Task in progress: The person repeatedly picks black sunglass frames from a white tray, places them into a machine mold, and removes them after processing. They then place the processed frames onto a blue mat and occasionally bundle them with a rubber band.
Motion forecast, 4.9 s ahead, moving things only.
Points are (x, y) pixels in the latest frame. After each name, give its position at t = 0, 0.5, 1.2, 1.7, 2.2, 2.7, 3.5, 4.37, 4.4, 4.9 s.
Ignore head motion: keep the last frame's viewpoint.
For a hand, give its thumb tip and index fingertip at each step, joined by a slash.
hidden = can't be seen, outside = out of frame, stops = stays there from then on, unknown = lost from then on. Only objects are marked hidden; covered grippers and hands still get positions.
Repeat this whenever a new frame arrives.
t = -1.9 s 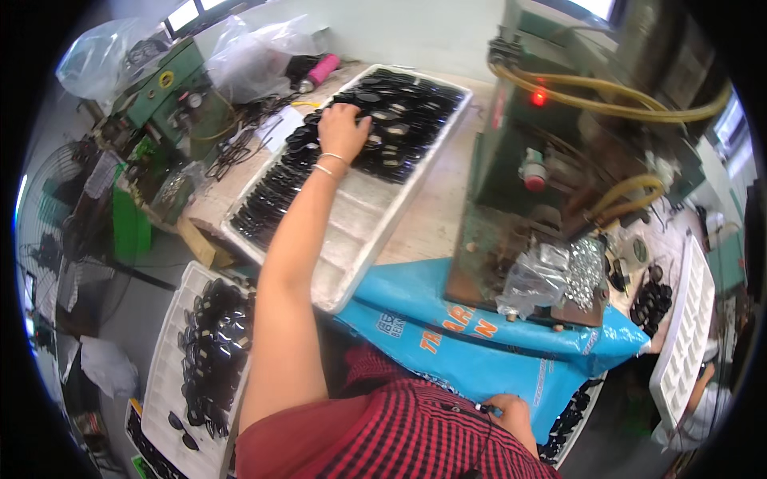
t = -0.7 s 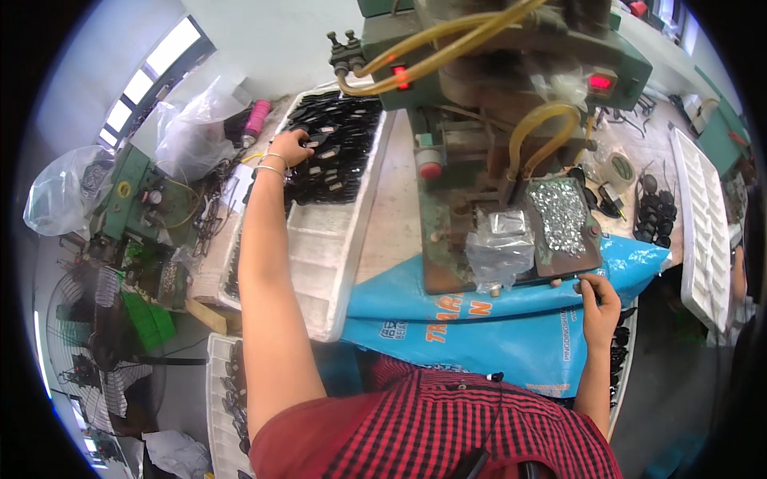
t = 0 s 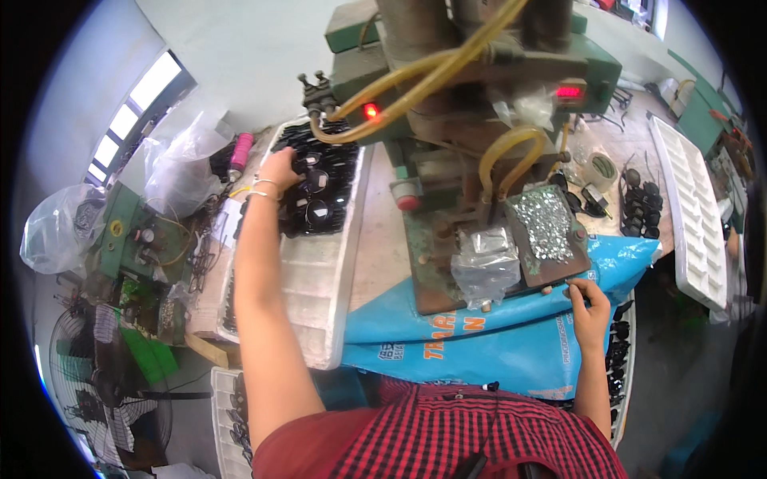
black sunglass frame: hidden (394, 231) (372, 252) (365, 256) (499, 283) stops
black sunglass frame: hidden hidden hidden hidden hidden hidden (312, 190) (392, 197) (383, 197) (497, 282)
left hand: (295, 173)/(292, 161) (343, 242)/(340, 238) (379, 267)/(366, 268) (372, 253)/(359, 255) (495, 261)/(506, 286) (490, 261)/(502, 290) (332, 192)/(314, 189) (391, 207)/(361, 175) (388, 205)/(358, 172) (487, 297)/(493, 300)
right hand: (573, 289)/(571, 284) (552, 247)/(557, 241) (553, 240)/(558, 239) (519, 215)/(517, 210) (551, 227)/(551, 224) (524, 240)/(522, 230) (542, 227)/(542, 221) (482, 232)/(489, 195) (481, 231)/(489, 194) (547, 227)/(552, 222)

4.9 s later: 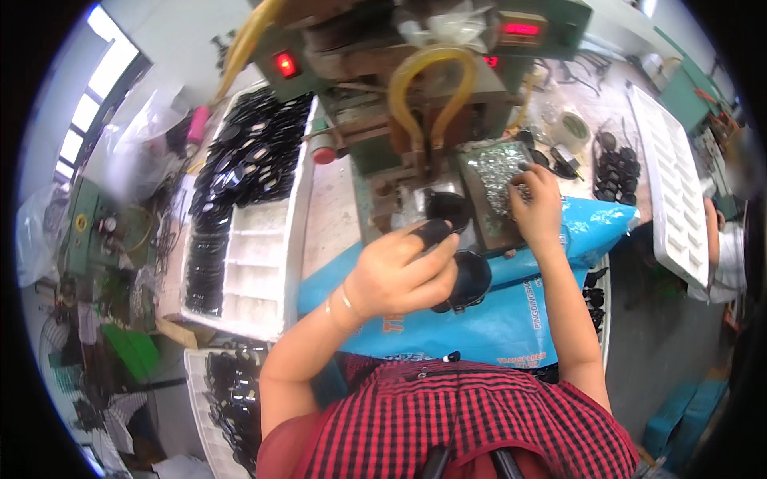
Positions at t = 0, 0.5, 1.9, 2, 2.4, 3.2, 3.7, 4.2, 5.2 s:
black sunglass frame: (458, 245) (486, 231) (462, 300) (462, 300) (462, 300) (462, 300) (462, 300) (462, 300) hidden
black sunglass frame: hidden hidden (321, 153) (307, 164) (456, 244) (454, 322) stops
black sunglass frame: hidden hidden hidden hidden hidden hidden (234, 177) (323, 192) (456, 253)
left hand: (441, 262)/(447, 266) (450, 275)/(458, 265) (311, 164)/(278, 132) (294, 179)/(269, 140) (441, 261)/(445, 265) (238, 172)/(223, 170) (242, 181)/(234, 183) (301, 208)/(277, 168) (440, 267)/(445, 267)
right hand: (514, 189)/(520, 183) (518, 183)/(518, 174) (434, 185)/(444, 149) (438, 196)/(445, 156) (511, 191)/(517, 184) (516, 192)/(517, 183) (487, 204)/(488, 182) (458, 185)/(471, 149) (518, 205)/(522, 196)

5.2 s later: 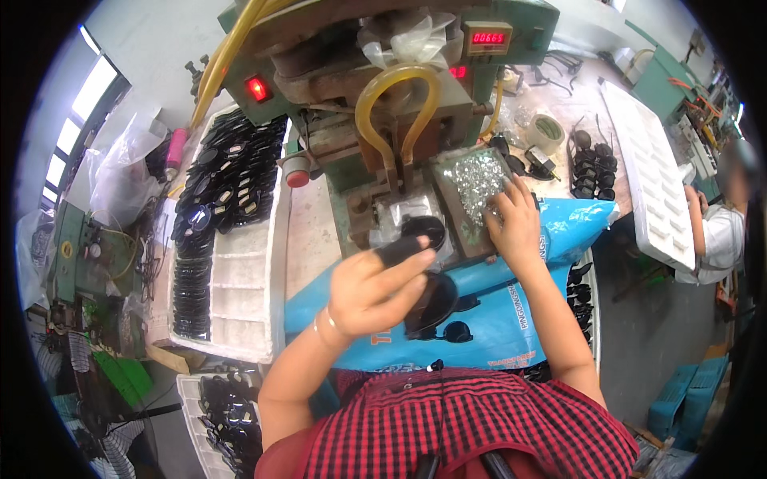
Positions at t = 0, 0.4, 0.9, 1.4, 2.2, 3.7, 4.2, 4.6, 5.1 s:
black sunglass frame: hidden hidden hidden (235, 221) (290, 174) (432, 258) (432, 258) (432, 258) hidden
black sunglass frame: hidden hidden hidden hidden hidden hidden (258, 237) (284, 181) (284, 232)
left hand: (415, 280)/(419, 280) (424, 283)/(426, 270) (253, 206)/(250, 200) (236, 224)/(223, 224) (272, 180)/(237, 148) (220, 237)/(217, 226) (258, 228)/(255, 227) (288, 188)/(236, 172) (280, 237)/(237, 209)
right hand: (491, 210)/(494, 201) (471, 206)/(468, 195) (491, 190)/(488, 184) (484, 222)/(480, 214) (401, 205)/(413, 162) (484, 189)/(486, 180) (429, 193)/(431, 171) (406, 203)/(411, 168) (479, 201)/(483, 189)

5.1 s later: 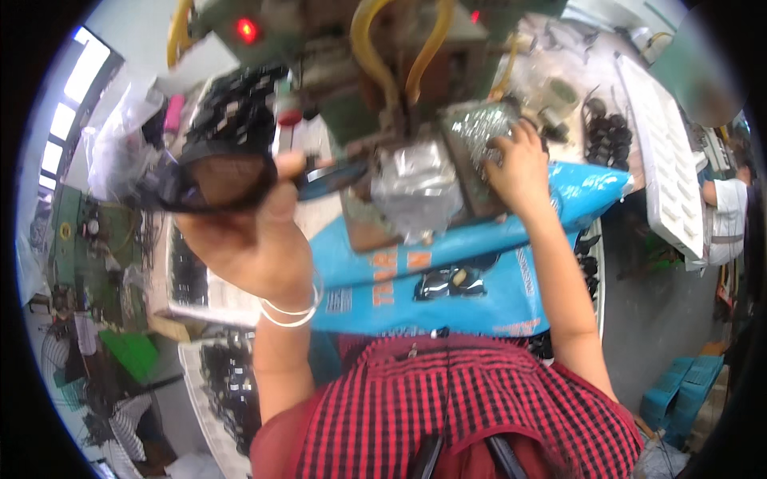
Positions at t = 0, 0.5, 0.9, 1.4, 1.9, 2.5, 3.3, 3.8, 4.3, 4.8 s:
black sunglass frame: (276, 180) (296, 179) (300, 154) (302, 132) (433, 210) (442, 210) (443, 220) hidden hidden hidden
black sunglass frame: hidden hidden hidden hidden hidden hidden (216, 177) (290, 127) (442, 213) (449, 210)
left hand: (267, 183)/(221, 153) (279, 173)/(256, 146) (281, 161)/(243, 130) (291, 138)/(255, 115) (416, 230)/(424, 228) (421, 244)/(430, 232) (212, 180)/(210, 182) (287, 134)/(232, 108) (419, 229)/(425, 229) (426, 228)/(438, 223)
right hand: (492, 158)/(496, 146) (527, 160)/(523, 156) (426, 156)/(430, 126) (418, 160)/(433, 107) (546, 158)/(551, 141) (508, 236)/(499, 219) (489, 166)/(488, 154) (410, 152)/(419, 112) (500, 160)/(505, 151) (502, 146)/(503, 136)

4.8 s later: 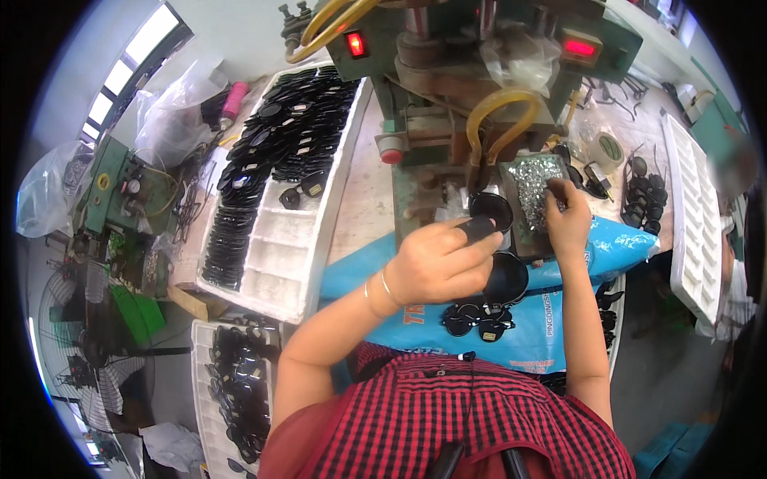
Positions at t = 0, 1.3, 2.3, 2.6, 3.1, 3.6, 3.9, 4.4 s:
black sunglass frame: (302, 192) (352, 171) (503, 246) (495, 250) (495, 250) (495, 250) (495, 250) hidden
black sunglass frame: hidden hidden hidden hidden hidden (221, 269) (247, 231) (490, 242)
left hand: (476, 258)/(488, 256) (330, 180)/(308, 144) (490, 261)/(497, 261) (443, 262)/(456, 246) (225, 285)/(227, 275) (220, 285)/(219, 277) (223, 247)/(206, 241) (467, 280)/(489, 273)
right hand: (549, 194)/(551, 184) (485, 188)/(503, 149) (562, 202)/(564, 197) (551, 188)/(551, 180) (557, 194)/(558, 186) (487, 186)/(504, 151) (478, 187)/(491, 153) (546, 205)/(550, 199)

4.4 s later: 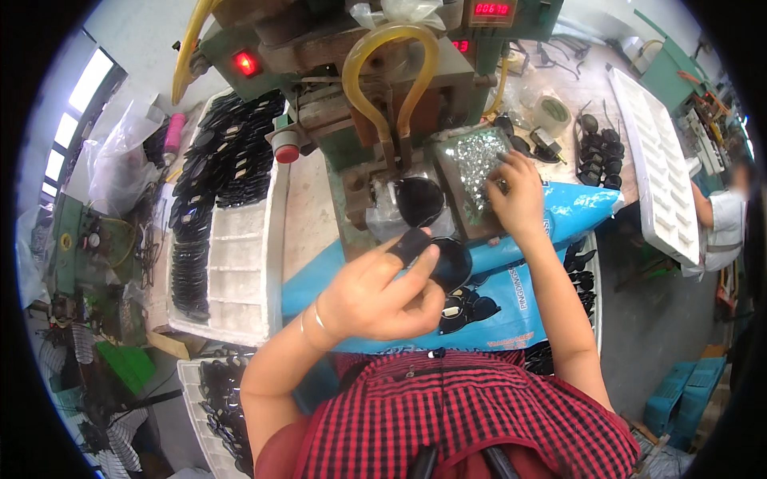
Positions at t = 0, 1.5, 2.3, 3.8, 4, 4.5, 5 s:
black sunglass frame: hidden (249, 232) (430, 236) (433, 241) (433, 241) hidden hidden
black sunglass frame: hidden hidden hidden hidden (186, 304) (403, 256) (460, 223)
left hand: (413, 279)/(433, 269) (246, 246)/(228, 234) (402, 257)/(408, 255) (189, 318)/(187, 315) (182, 309)/(181, 304) (366, 270)/(382, 251) (424, 268)/(428, 261)
right hand: (493, 182)/(497, 176) (436, 181)/(440, 143) (466, 184)/(467, 163) (450, 176)/(450, 144) (421, 177)/(432, 130) (443, 191)/(444, 149) (493, 183)/(498, 173)

